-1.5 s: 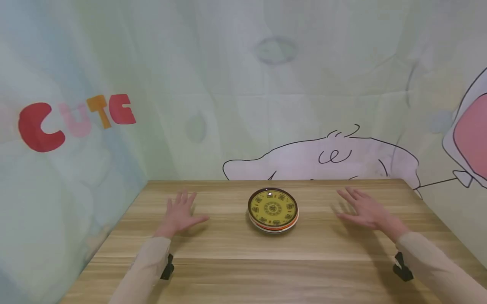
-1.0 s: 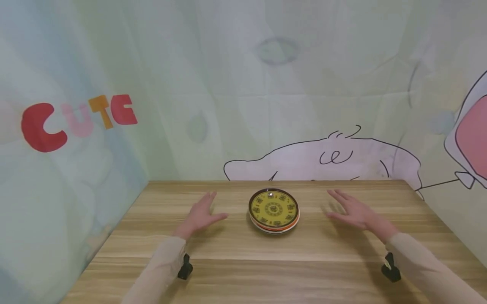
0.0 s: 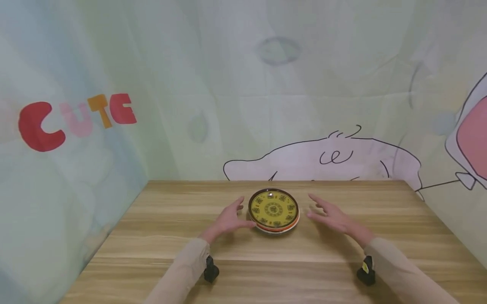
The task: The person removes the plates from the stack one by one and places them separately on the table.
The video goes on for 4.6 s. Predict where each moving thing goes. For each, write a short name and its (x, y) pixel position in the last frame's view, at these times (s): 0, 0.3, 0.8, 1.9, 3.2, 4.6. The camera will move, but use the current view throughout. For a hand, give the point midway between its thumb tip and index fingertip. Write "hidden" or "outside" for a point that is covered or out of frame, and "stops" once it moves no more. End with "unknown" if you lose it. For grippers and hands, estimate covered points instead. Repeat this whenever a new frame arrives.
yellow patterned plate with brown rim: (273, 209) (273, 209) (273, 209) (274, 207) (285, 209) (322, 199)
right hand: (299, 202) (291, 206) (284, 206) (283, 205) (295, 201) (333, 196)

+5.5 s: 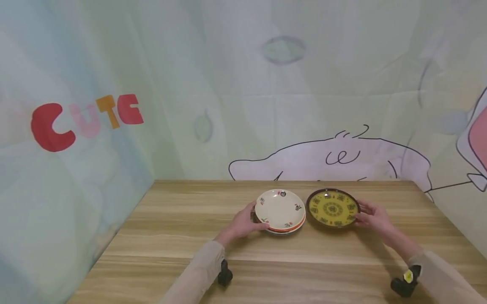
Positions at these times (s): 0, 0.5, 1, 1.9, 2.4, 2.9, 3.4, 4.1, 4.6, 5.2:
right hand: (345, 207) (345, 211) (345, 214) (344, 215) (346, 207) (324, 199) (304, 200) (290, 205) (290, 206) (293, 204)

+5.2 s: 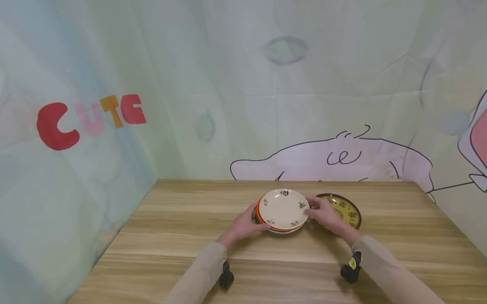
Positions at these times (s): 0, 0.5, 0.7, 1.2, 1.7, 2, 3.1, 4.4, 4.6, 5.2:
cream plate with small rim pictures: (284, 209) (286, 209) (287, 209) (288, 209) (291, 208) (292, 206) (319, 202) (357, 201) (362, 199) (375, 202)
right hand: (294, 203) (296, 202) (297, 202) (298, 201) (301, 200) (303, 200) (331, 201) (370, 206) (376, 207) (388, 213)

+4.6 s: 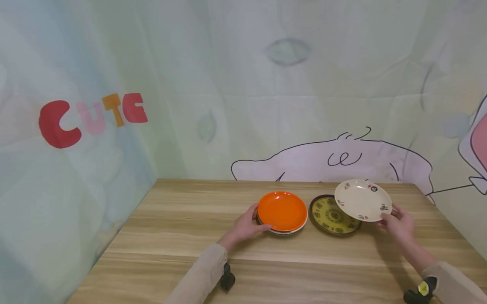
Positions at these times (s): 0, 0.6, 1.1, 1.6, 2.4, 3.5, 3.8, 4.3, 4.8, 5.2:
cream plate with small rim pictures: (363, 200) (375, 203) (384, 207) (389, 211) (390, 215) stops
right hand: (376, 208) (389, 214) (398, 219) (401, 223) (402, 226) (405, 229) (404, 230) (407, 229) (387, 212) (351, 199)

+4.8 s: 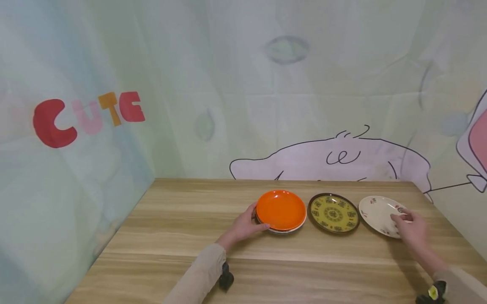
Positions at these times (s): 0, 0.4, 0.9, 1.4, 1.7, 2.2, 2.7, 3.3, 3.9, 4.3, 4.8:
orange plate: (281, 210) (281, 210) (281, 210) (281, 210) (281, 210) (281, 210) (281, 210) (283, 211) (287, 211) (289, 210) (295, 210)
right hand: (385, 210) (350, 198) (319, 194) (301, 197) (296, 199) (291, 203) (290, 207) (293, 206) (296, 205) (299, 204) (305, 203)

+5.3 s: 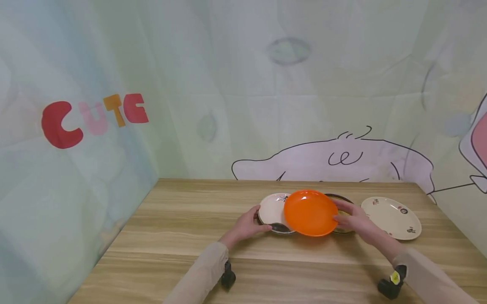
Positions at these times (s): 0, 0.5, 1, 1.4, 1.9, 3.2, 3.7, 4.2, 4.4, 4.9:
orange plate: (311, 213) (328, 219) (339, 230) (346, 243) (354, 257) (358, 267) stops
right hand: (320, 207) (337, 215) (349, 223) (355, 231) (359, 241) (360, 246) (353, 226) (331, 212) (323, 210) (304, 207)

